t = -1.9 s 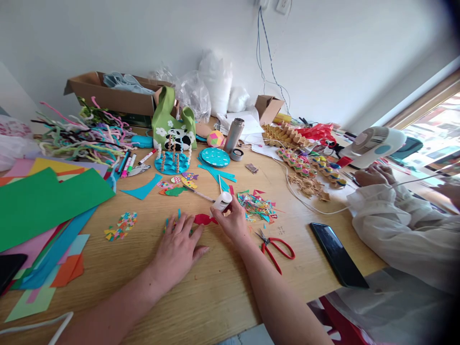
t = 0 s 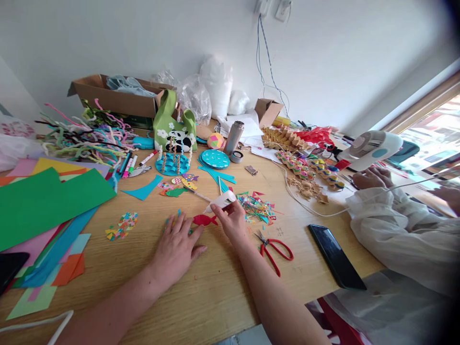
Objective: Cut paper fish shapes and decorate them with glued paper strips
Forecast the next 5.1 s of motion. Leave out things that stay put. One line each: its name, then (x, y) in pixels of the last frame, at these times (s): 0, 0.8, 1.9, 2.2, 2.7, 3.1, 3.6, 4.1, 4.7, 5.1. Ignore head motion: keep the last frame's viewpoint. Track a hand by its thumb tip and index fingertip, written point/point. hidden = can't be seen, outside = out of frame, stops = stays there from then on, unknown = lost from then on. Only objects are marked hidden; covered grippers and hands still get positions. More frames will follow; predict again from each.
white glue bottle: (222, 201) (237, 197) (229, 251) stops
red paper fish: (203, 220) (203, 220) (203, 220) (203, 220) (203, 220) (201, 215) (163, 228) (155, 227) (153, 218) (152, 218)
left hand: (203, 244)/(203, 226) (204, 243)/(200, 229) (167, 230)/(169, 220) (163, 237)/(168, 226) (162, 238)/(168, 228) (160, 234)/(166, 224) (146, 222)/(154, 210) (147, 226)/(155, 214) (143, 222)/(149, 211) (142, 222)/(147, 210)
right hand: (213, 205)/(219, 206) (226, 199)/(233, 196) (239, 260)/(221, 247) (248, 255)/(228, 236) (214, 216)/(214, 214) (215, 213)/(214, 214) (181, 229)/(182, 228) (170, 223)/(176, 217) (190, 214)/(185, 217) (191, 224)/(185, 227)

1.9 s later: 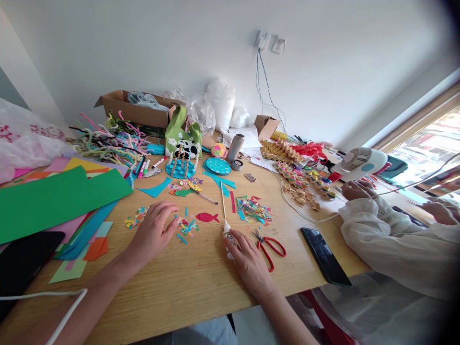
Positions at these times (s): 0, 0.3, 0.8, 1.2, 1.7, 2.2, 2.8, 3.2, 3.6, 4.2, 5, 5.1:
red paper fish: (206, 218) (206, 218) (206, 218) (205, 213) (177, 217) (170, 217) (167, 210) stops
left hand: (180, 218)/(181, 211) (177, 224)/(181, 216) (175, 226)/(180, 218) (173, 223)/(178, 216) (164, 210)/(168, 203) (164, 215)/(169, 207) (160, 212)/(164, 204) stops
right hand: (239, 251)/(223, 239) (246, 246)/(230, 229) (217, 214)/(217, 213) (218, 212)/(218, 213) (192, 219)/(192, 218) (182, 214)/(187, 210) (198, 210)/(193, 212) (197, 220)/(192, 222) (198, 220)/(194, 222) (199, 218)/(195, 222) (196, 224)/(193, 227) (196, 223)/(194, 227)

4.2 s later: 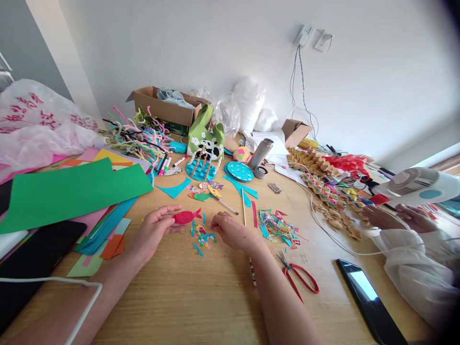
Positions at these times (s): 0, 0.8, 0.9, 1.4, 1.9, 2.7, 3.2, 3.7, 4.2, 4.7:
blue paper strip: hidden hidden hidden (209, 220) (183, 219) (185, 221) (185, 220) (186, 221) (186, 221) (183, 224)
left hand: (179, 218)/(182, 208) (180, 219)/(182, 208) (180, 219)/(182, 208) (179, 217)/(181, 208) (180, 218)/(185, 210) (182, 221)/(188, 214) (183, 221)/(187, 213) (183, 222)/(188, 215) stops
right hand: (218, 228)/(212, 232) (213, 234)/(210, 238) (213, 234)/(211, 237) (215, 222)/(216, 222) (186, 225)/(201, 207) (188, 225)/(208, 203) (189, 225)/(208, 204) (188, 225)/(207, 205) (188, 227)/(205, 205) (186, 228)/(201, 207)

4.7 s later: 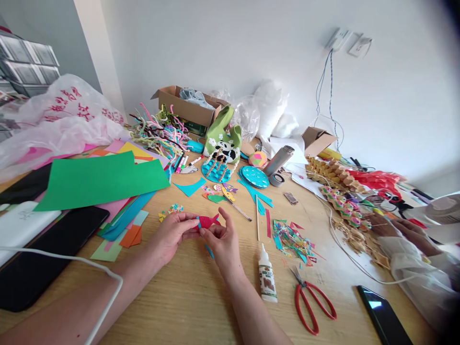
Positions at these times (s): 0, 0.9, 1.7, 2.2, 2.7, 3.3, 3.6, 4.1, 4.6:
red paper fish: (205, 222) (203, 223) (204, 223) (205, 225) (197, 214) stops
left hand: (204, 222)/(204, 219) (202, 222)/(200, 220) (202, 222)/(200, 219) (205, 225)/(202, 225) (196, 216)/(191, 214) stops
right hand: (201, 228)/(216, 209) (200, 228)/(214, 210) (199, 229)/(211, 212) (199, 229)/(210, 212) (222, 227)/(222, 231) (225, 219)/(217, 217) (222, 220)/(215, 220) (230, 220)/(225, 222) (217, 222)/(210, 218)

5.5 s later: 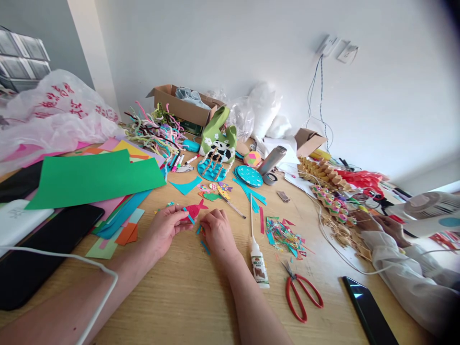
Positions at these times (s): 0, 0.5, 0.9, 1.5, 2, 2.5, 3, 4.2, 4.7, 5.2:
blue paper strip: (190, 217) (189, 216) (189, 215) (189, 216) (190, 214) (194, 220) (191, 216) (193, 223) stops
blue paper strip: (199, 230) (199, 230) (201, 228) (204, 225) (206, 223) (200, 229) (200, 222) (197, 217) stops
left hand: (192, 212)/(188, 211) (191, 211)/(186, 210) (190, 212)/(187, 211) (190, 212)/(186, 211) (192, 211)/(189, 209) (198, 216)/(197, 213) (194, 212)/(189, 210) (197, 218)/(196, 215) stops
right hand: (206, 222)/(200, 226) (205, 227)/(198, 226) (197, 233)/(195, 237) (214, 216)/(209, 217) (206, 218)/(211, 211) (199, 225)/(206, 212) (200, 224)/(202, 229) (199, 223)/(201, 223) stops

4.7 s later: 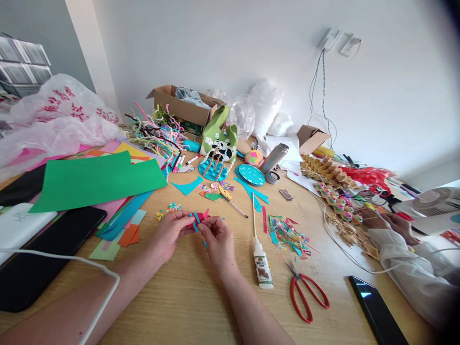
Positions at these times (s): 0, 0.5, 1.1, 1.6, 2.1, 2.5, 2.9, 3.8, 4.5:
right hand: (200, 224)/(201, 225) (199, 225)/(200, 226) (199, 226)/(202, 226) (207, 218)/(202, 228) (198, 223)/(198, 232) (200, 222)/(201, 232) (200, 223)/(200, 232) (201, 231)/(201, 235) (227, 218)/(223, 217)

